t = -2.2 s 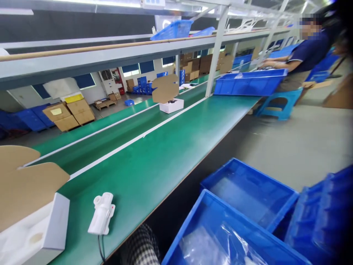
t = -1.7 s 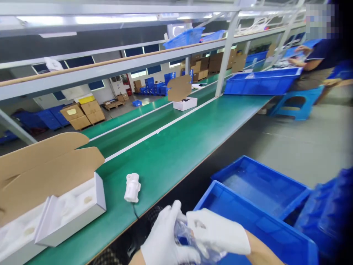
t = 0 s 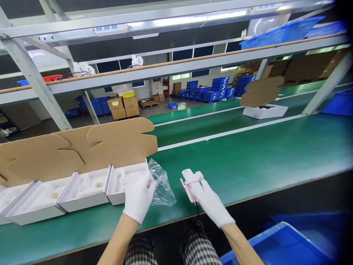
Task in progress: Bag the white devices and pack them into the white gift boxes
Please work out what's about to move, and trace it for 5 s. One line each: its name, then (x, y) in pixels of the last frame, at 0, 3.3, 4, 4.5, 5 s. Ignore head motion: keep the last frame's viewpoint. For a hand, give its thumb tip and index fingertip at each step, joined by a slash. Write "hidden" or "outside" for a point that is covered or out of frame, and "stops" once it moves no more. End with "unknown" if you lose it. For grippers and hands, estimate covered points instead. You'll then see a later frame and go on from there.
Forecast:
white device with black cord: (191, 184) (145, 210) (130, 201) (129, 171) hidden
clear plastic bag: (161, 185) (141, 210) (129, 209) (128, 172) hidden
left hand: (153, 180)/(152, 187) (132, 201)/(143, 192) (108, 202)/(127, 184) (141, 199)/(159, 197) (118, 196)/(124, 189)
right hand: (189, 182)/(188, 177) (155, 198)/(154, 189) (126, 210)/(117, 187) (127, 170)/(123, 159) unknown

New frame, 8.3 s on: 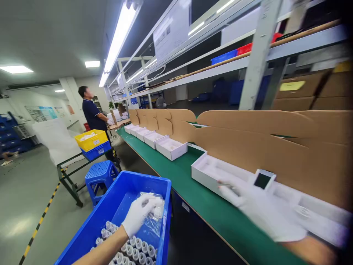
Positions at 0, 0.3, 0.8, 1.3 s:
small white round cap: hidden (206, 196) (223, 166) hidden
small white round cap: hidden (206, 207) (212, 185) (198, 162)
left hand: (157, 203)/(160, 206) (204, 192)/(206, 198) (208, 175)/(211, 177) (193, 163)/(195, 161)
right hand: (221, 187)/(215, 186) (212, 195)/(211, 197) (212, 168)/(215, 171) (203, 162)/(201, 161)

